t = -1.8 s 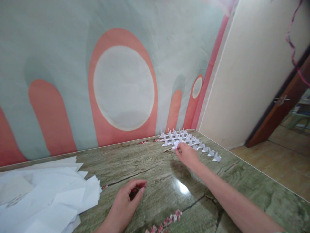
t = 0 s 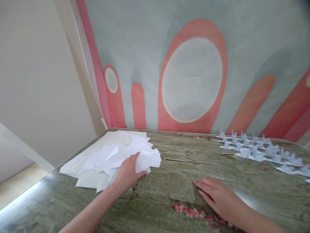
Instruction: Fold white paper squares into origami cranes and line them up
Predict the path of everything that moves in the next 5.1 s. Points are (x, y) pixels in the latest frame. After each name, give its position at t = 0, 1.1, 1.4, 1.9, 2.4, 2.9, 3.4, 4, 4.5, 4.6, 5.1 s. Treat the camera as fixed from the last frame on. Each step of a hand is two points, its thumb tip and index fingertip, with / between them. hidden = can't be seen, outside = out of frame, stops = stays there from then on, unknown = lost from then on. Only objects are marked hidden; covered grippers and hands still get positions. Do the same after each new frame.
white paper square: (137, 164) (201, 167) (198, 172) (196, 174) (196, 176) (195, 176) (194, 175) stops
left hand: (144, 170)/(140, 153) (190, 172)/(190, 163) (188, 176)/(193, 174) (192, 184)/(192, 185) (191, 179)/(191, 184) (188, 176)/(190, 177) (190, 183)/(195, 181) (188, 183)/(193, 180) (186, 182)/(190, 179) stops
right hand: (202, 191)/(193, 185) (210, 173)/(209, 175) (209, 183)/(204, 183) (203, 189)/(200, 191) (201, 186)/(203, 190) (200, 177)/(203, 185) (199, 175)/(202, 181) (201, 178)/(199, 178) (202, 182)/(199, 181) (202, 182)/(199, 182) (203, 180)/(198, 179)

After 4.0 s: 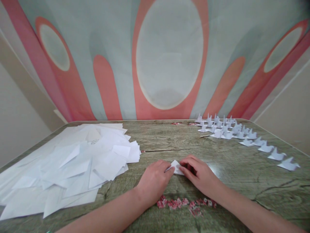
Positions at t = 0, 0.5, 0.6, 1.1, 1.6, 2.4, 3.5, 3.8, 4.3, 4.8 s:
right hand: (183, 168)/(181, 168) (185, 171)/(181, 171) (185, 171)/(181, 172) (185, 169)/(180, 169) (184, 170)/(180, 169) (182, 167)/(177, 166) (183, 171)/(175, 166) (182, 172)/(174, 165) stops

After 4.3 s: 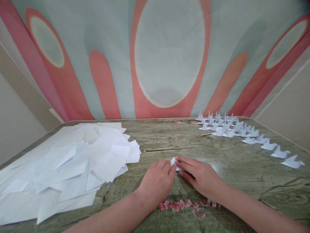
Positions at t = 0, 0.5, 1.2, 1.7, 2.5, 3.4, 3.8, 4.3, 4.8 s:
left hand: (170, 176)/(176, 166) (169, 174)/(174, 166) (169, 174)/(174, 166) (175, 178)/(174, 168) (179, 183)/(175, 168) (180, 186)/(174, 167) (181, 186)/(175, 168) (177, 195)/(173, 171) (171, 192)/(164, 172)
right hand: (182, 173)/(175, 165) (183, 172)/(175, 164) (188, 173)/(180, 169) (188, 172)/(180, 169) (182, 178)/(175, 172) (191, 178)/(188, 174) (189, 178)/(178, 172) (189, 177)/(179, 172) (190, 177)/(184, 174)

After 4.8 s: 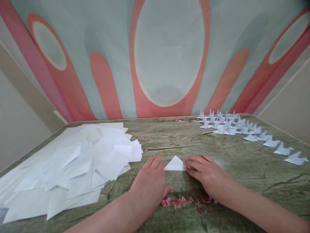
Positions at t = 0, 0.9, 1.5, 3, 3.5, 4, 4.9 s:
white paper square: (175, 164) (178, 164) (183, 167) (179, 163) stops
left hand: (172, 189)/(165, 170) (173, 170)/(177, 159) (171, 168)/(178, 164) (175, 171)/(175, 174) (172, 167)/(174, 158) (174, 170)/(177, 163) (174, 170)/(175, 165)
right hand: (192, 174)/(185, 172) (189, 171)/(182, 158) (195, 166)/(184, 163) (191, 167)/(187, 170) (184, 158)/(185, 164) stops

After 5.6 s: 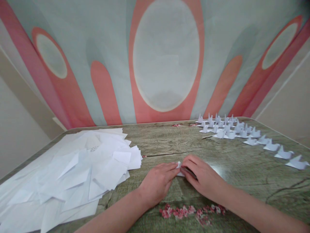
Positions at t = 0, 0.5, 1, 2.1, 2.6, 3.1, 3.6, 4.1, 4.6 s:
left hand: (173, 178)/(184, 171) (174, 174)/(179, 172) (169, 172)/(179, 165) (171, 173)/(177, 169) (171, 174)/(176, 171) (171, 175)/(176, 171) (173, 176)/(177, 171) stops
right hand: (185, 170)/(181, 170) (183, 174)/(178, 172) (184, 169)/(178, 164) (180, 164)/(179, 168) (179, 161)/(180, 165) stops

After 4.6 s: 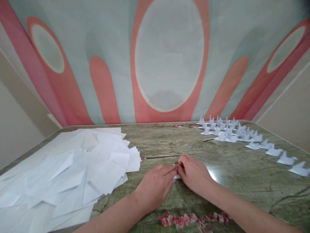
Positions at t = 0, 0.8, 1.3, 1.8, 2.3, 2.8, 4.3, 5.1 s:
white paper square: (176, 172) (177, 165) (176, 165) (178, 165) (180, 165) (181, 166) (177, 167) (178, 167)
left hand: (175, 182)/(180, 174) (182, 183)/(180, 166) (174, 166)/(182, 166) (175, 167)/(183, 165) (180, 177)/(183, 169) (182, 183)/(181, 168) (173, 190)/(169, 176) (173, 174)/(172, 167)
right hand: (180, 165)/(181, 169) (191, 171)/(179, 172) (186, 171)/(174, 167) (187, 175)/(178, 172) (189, 174)/(184, 172) (195, 170)/(191, 170) (194, 176)/(192, 178) (187, 172)/(184, 166)

